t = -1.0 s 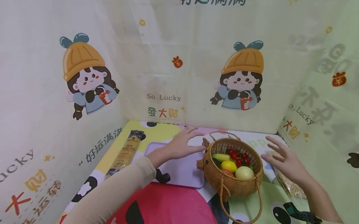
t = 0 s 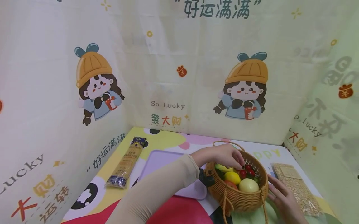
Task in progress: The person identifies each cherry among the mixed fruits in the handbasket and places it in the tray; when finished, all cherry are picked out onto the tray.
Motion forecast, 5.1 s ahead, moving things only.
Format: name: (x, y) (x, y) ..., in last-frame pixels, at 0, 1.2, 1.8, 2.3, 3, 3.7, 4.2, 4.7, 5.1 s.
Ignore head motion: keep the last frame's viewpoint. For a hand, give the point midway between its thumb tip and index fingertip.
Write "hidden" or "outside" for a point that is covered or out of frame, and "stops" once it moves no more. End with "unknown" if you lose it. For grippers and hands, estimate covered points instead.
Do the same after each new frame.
red cherry: (242, 174) hidden (244, 175) (244, 176) (216, 162) (196, 165) (195, 165) (193, 166) (197, 166)
left hand: (244, 170) (250, 178) (248, 181) (247, 180) (218, 166) (197, 169) (197, 169) (194, 170) (199, 165)

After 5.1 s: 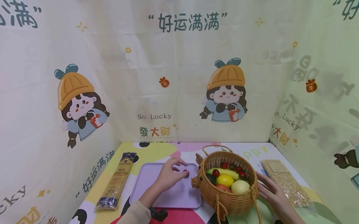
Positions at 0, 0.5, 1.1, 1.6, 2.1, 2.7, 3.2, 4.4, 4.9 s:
red cherry: (216, 173) (216, 173) (216, 173) hidden hidden (230, 168) (228, 162) (172, 158) (168, 169)
left hand: (188, 171) (219, 174) (227, 174) (220, 173) unknown

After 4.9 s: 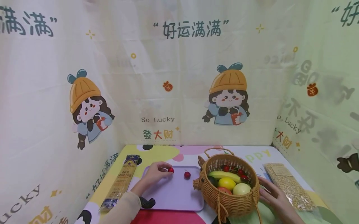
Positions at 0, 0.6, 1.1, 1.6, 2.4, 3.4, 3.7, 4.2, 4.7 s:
red cherry: (171, 170) (171, 174) (178, 174) stops
left hand: (172, 172) (172, 176) (173, 169) (196, 170) (235, 171) (249, 178) (255, 183) (255, 186) (247, 176)

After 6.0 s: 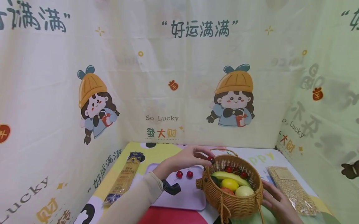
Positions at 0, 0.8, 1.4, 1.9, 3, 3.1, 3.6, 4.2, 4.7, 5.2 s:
dark red cherry: (211, 161) (172, 167) (163, 169) (162, 173) hidden hidden (162, 175) stops
left hand: (214, 163) (172, 167) (163, 172) (162, 175) (186, 173) (193, 172) (228, 168) (241, 168) (243, 171) (242, 183)

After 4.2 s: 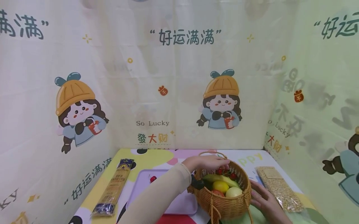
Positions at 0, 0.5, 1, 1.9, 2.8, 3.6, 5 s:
red cherry: (219, 171) hidden hidden (231, 174) (226, 177) (191, 193) (183, 203)
left hand: (230, 168) (232, 171) (232, 183) (234, 178) (228, 178) (194, 194) (185, 206)

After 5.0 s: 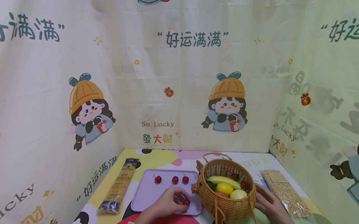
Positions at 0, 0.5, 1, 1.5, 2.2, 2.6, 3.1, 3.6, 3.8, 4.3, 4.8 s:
red cherry: (243, 185) (243, 185) (243, 185) (243, 185) (243, 185) (243, 185) (243, 185) (240, 181) (236, 176) (234, 177) (222, 186)
left hand: (189, 206) (197, 199) (222, 185) (238, 180) (244, 183) (249, 190) (244, 189) (243, 184) (241, 181) (238, 181) (226, 188)

